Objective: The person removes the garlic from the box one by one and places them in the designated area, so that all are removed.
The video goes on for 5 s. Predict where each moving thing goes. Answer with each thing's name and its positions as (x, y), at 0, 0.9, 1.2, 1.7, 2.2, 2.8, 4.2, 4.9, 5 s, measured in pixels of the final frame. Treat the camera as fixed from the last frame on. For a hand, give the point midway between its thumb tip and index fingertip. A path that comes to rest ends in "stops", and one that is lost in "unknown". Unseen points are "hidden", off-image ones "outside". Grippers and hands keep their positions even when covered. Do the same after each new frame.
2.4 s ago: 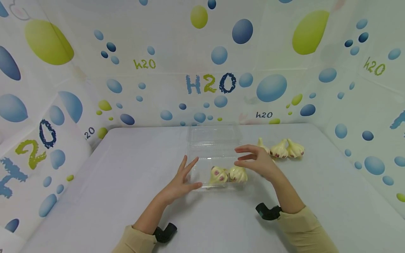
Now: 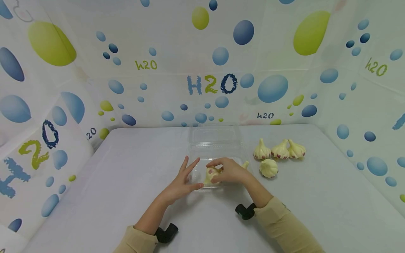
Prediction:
white garlic bulb: (213, 176) (211, 171) (212, 168) (216, 162) (223, 159) (233, 155) (271, 152) (286, 150) (287, 151)
right hand: (204, 174) (205, 171) (206, 168) (211, 162) (217, 158) (228, 155) (266, 149) (278, 148) (279, 148)

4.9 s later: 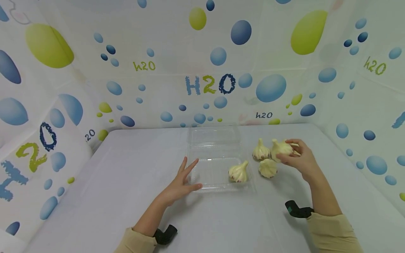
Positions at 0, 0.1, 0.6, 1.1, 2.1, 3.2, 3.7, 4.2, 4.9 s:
white garlic bulb: (284, 150) (285, 150) (291, 155) (288, 158) (286, 166) stops
right hand: (277, 147) (278, 147) (284, 151) (283, 155) (280, 159) (283, 151) (282, 150) (280, 148) (265, 146)

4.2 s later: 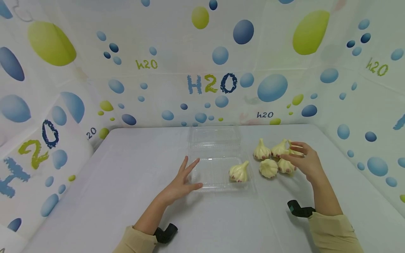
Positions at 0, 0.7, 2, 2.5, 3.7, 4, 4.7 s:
white garlic bulb: (239, 174) (239, 174) (239, 174) (230, 180) (225, 170) (228, 165) (235, 160)
right hand: (282, 148) (266, 146) (231, 161) (222, 167) (217, 168) (220, 163) (227, 158)

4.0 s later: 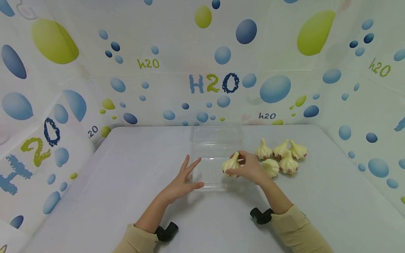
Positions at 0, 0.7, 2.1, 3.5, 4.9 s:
white garlic bulb: (231, 167) (238, 162) (276, 153) (311, 155) hidden
right hand: (223, 165) (231, 160) (269, 151) (303, 150) unknown

